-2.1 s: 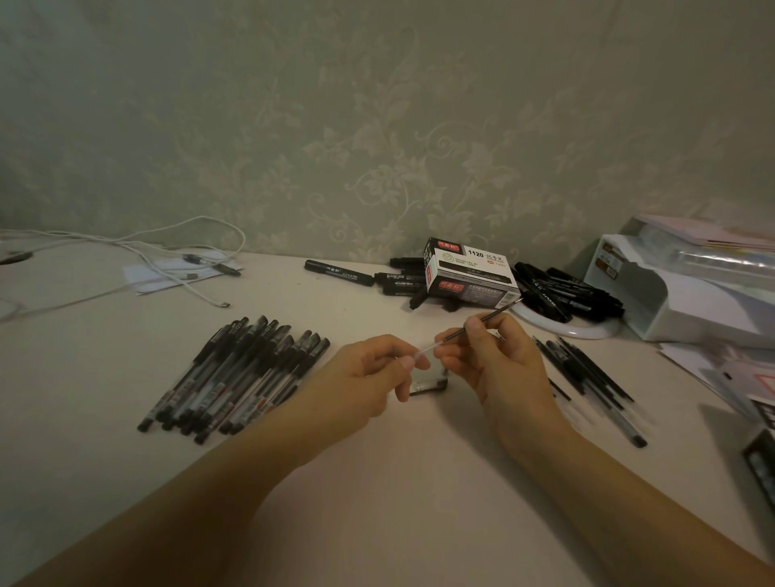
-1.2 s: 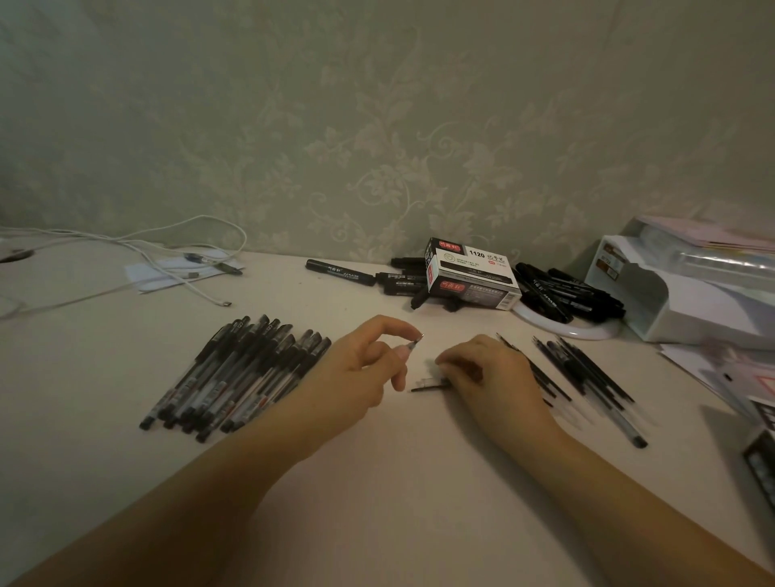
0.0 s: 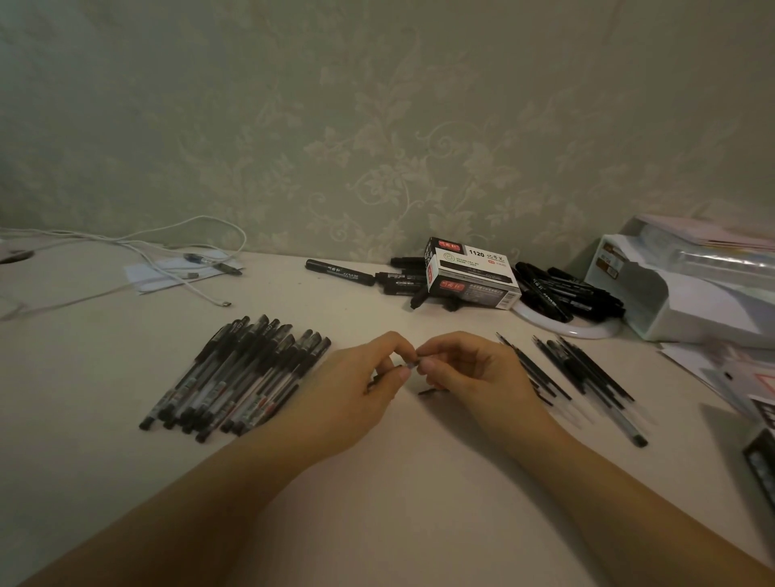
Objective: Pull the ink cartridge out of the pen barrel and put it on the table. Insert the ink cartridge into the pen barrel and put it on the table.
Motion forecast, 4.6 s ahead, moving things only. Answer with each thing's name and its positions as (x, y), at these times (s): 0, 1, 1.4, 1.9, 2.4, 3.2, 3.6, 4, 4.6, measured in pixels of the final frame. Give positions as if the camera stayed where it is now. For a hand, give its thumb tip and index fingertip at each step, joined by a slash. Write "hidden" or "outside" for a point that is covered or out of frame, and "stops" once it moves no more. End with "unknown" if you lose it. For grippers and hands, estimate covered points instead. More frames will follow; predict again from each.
clear gel pen with black grip: (375, 379) (381, 376) (382, 377) (383, 377) (382, 375) (381, 371) (379, 371) (365, 364) (375, 373)
small silver pen tip cone: (418, 361) (414, 366) (414, 366) (417, 369) (419, 366) (417, 365) (421, 363) (401, 350) (418, 365)
clear pen cap with black clip: (430, 391) (430, 391) (430, 391) (430, 391) (430, 391) (430, 391) (430, 391) (427, 381) (429, 362)
left hand: (409, 368)/(418, 366) (413, 368)/(423, 366) (415, 370)/(421, 368) (416, 370)/(425, 367) (414, 366)/(422, 365) (416, 369)/(421, 367) (414, 366)/(420, 363) (385, 355)/(394, 353) (401, 367)/(413, 360)
right hand: (417, 366)/(414, 353) (415, 360)/(415, 366) (416, 361)/(416, 373) (417, 354)/(423, 383) (422, 347)/(424, 379) (419, 357)/(425, 384) (430, 342)/(428, 375) (429, 378)/(432, 374) (429, 364)/(420, 355)

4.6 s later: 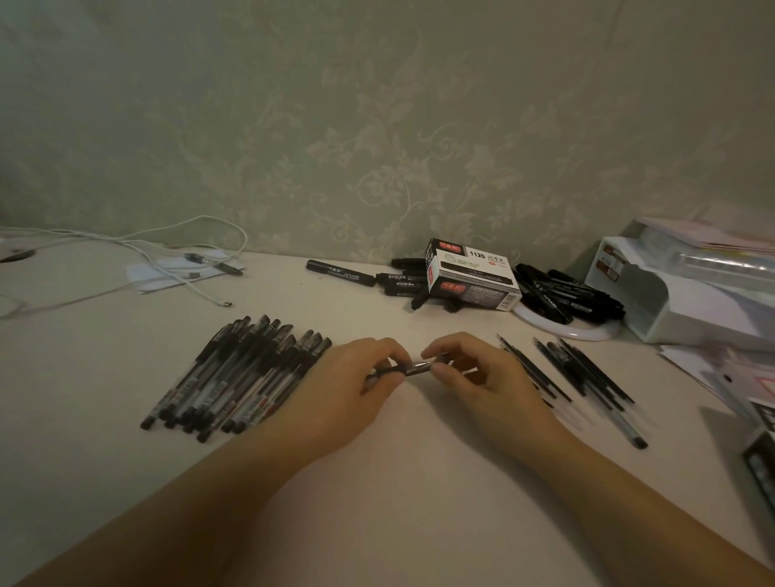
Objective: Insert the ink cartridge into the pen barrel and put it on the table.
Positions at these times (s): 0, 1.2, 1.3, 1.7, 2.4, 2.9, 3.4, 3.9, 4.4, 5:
clear gel pen with black grip: (375, 374) (377, 373) (377, 372) (376, 347) (277, 340) hidden hidden hidden hidden hidden
clear pen cap with black clip: (430, 363) (420, 364) (419, 364) (417, 327) hidden hidden hidden hidden hidden hidden
clear gel pen with black grip: (599, 398) (599, 398) (599, 398) (599, 398) (599, 398) (599, 398) (596, 400) (592, 401) (384, 364) (382, 364)
clear pen cap with black clip: (557, 352) (557, 352) (557, 352) (557, 352) (557, 352) (557, 352) (522, 350) (484, 347) (444, 344) (430, 353)
left hand: (402, 368)/(414, 361) (405, 366)/(409, 372) (405, 367)/(410, 373) (398, 339)/(401, 340) (280, 334)/(282, 333) (383, 354)/(386, 341) (389, 365)/(393, 360) (388, 364)/(392, 362) (413, 355)/(412, 369) (416, 357)/(410, 360)
right hand: (430, 365)/(421, 356) (426, 359)/(415, 359) (425, 362)/(415, 361) (433, 343)/(424, 331) (433, 349)/(425, 345) (433, 354)/(426, 347) (561, 345)/(569, 348) (529, 317)/(534, 319) (431, 350)/(427, 340) (419, 358)/(416, 353)

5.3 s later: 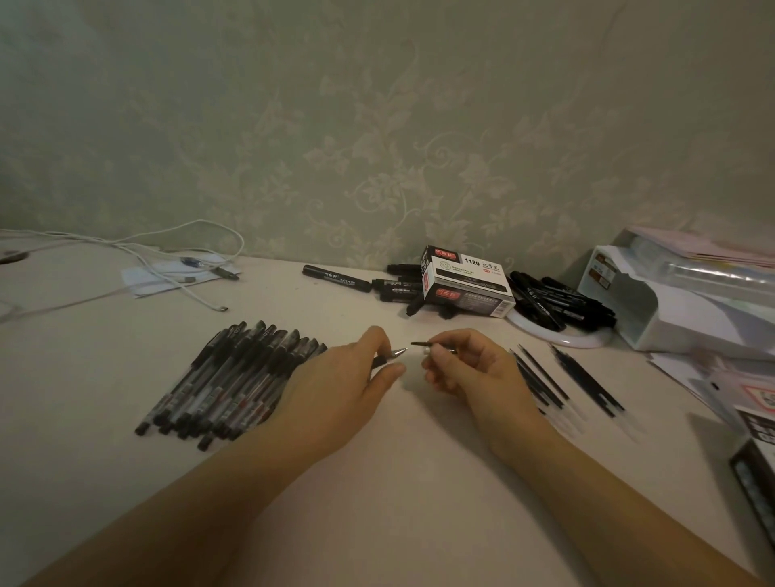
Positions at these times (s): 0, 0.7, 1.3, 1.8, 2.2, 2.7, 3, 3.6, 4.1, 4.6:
clear gel pen with black grip: (375, 362) (379, 370) (382, 371) (389, 374) (393, 368) (394, 371) (395, 369) (390, 369) (397, 366) (396, 363)
clear pen cap with black clip: (435, 347) (428, 370) (419, 392) stops
small silver pen tip cone: (398, 352) (405, 362) (410, 368) (408, 375) (409, 367) (411, 372) (413, 369) (411, 370) (441, 351) (438, 368)
left hand: (404, 361)/(387, 358) (395, 368)/(390, 366) (404, 371)/(403, 373) (403, 369)/(406, 376) (402, 361)/(402, 377) (404, 368)/(404, 382) (404, 368)/(404, 380) (406, 367)/(410, 371) (398, 363)/(415, 360) (390, 359)/(415, 355)
right hand: (432, 351)/(429, 345) (433, 357)/(430, 352) (414, 364)/(412, 372) (411, 376)/(403, 378) (412, 363)/(407, 365) (413, 365)/(408, 375) (414, 360)/(413, 360) (411, 368)/(409, 371) (445, 346)/(436, 345) (438, 363)/(429, 355)

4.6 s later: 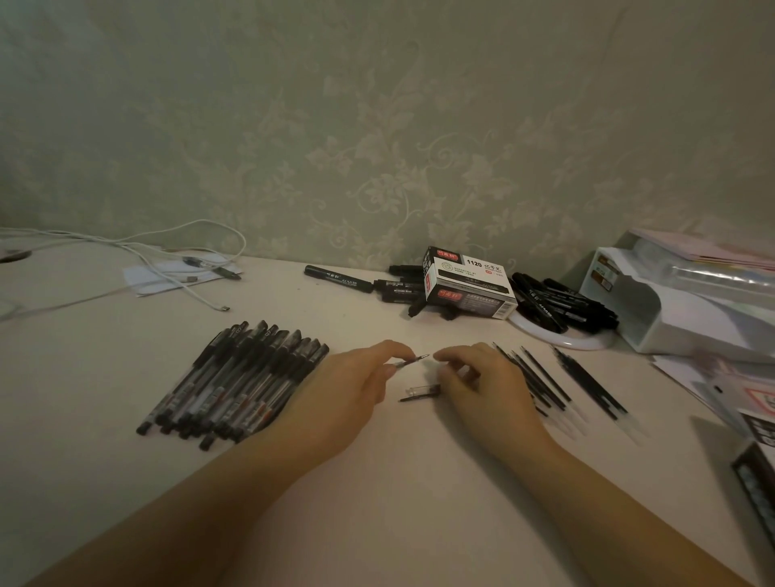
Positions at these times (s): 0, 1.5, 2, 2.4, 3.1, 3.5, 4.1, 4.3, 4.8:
clear gel pen with black grip: (398, 364) (293, 341) (288, 359) (275, 359) (322, 382) (366, 360) (378, 378) (374, 373) (373, 373)
thin black ink cartridge: hidden (256, 430) (256, 430) (252, 427) (381, 378) (451, 330) (455, 342) (430, 339) (408, 352)
left hand: (392, 360)/(417, 356) (311, 359)/(299, 364) (303, 389)/(281, 369) (285, 381)/(269, 370) (386, 344)/(376, 356) (396, 349)/(399, 355) (411, 366)/(423, 369) (411, 358)/(422, 351) (407, 360)/(424, 349)
right hand: (439, 364)/(431, 356) (471, 354)/(469, 345) (469, 357)/(462, 350) (467, 357)/(460, 348) (411, 372)/(405, 336) (456, 325)/(439, 324) (463, 330)/(442, 341) (420, 355)/(408, 343) (441, 373)/(429, 366)

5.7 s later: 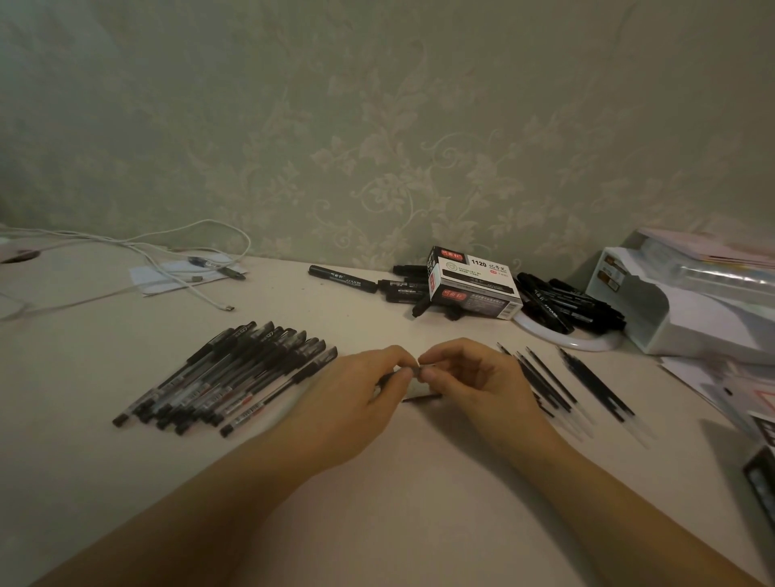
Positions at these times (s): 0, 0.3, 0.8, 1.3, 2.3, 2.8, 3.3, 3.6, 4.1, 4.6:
clear gel pen with black grip: (384, 380) (384, 379) (387, 380) (389, 377) (387, 372) (374, 364) (379, 373) (371, 366) (381, 371) (382, 372)
clear pen cap with black clip: (421, 396) (421, 396) (421, 396) (421, 396) (421, 396) (420, 388) (426, 367) (430, 359) (425, 364) (417, 369)
small silver pen tip cone: (419, 369) (420, 368) (415, 373) (420, 368) (419, 364) (409, 353) (416, 367) (406, 357) (413, 367) hidden
left hand: (412, 369)/(424, 371) (412, 372)/(423, 368) (414, 374)/(423, 371) (416, 372)/(424, 367) (413, 368)/(423, 357) (399, 358)/(405, 347) (405, 370)/(415, 359) (397, 359)/(405, 351) (409, 366)/(410, 362) (408, 369)/(412, 367)
right hand: (420, 375)/(418, 360) (422, 370)/(418, 367) (415, 370)/(417, 376) (422, 361)/(420, 381) (421, 355)/(417, 376) (414, 388)/(413, 385) (421, 370)/(411, 363) (428, 362)/(420, 352) (417, 371)/(417, 352) (422, 366)/(416, 362)

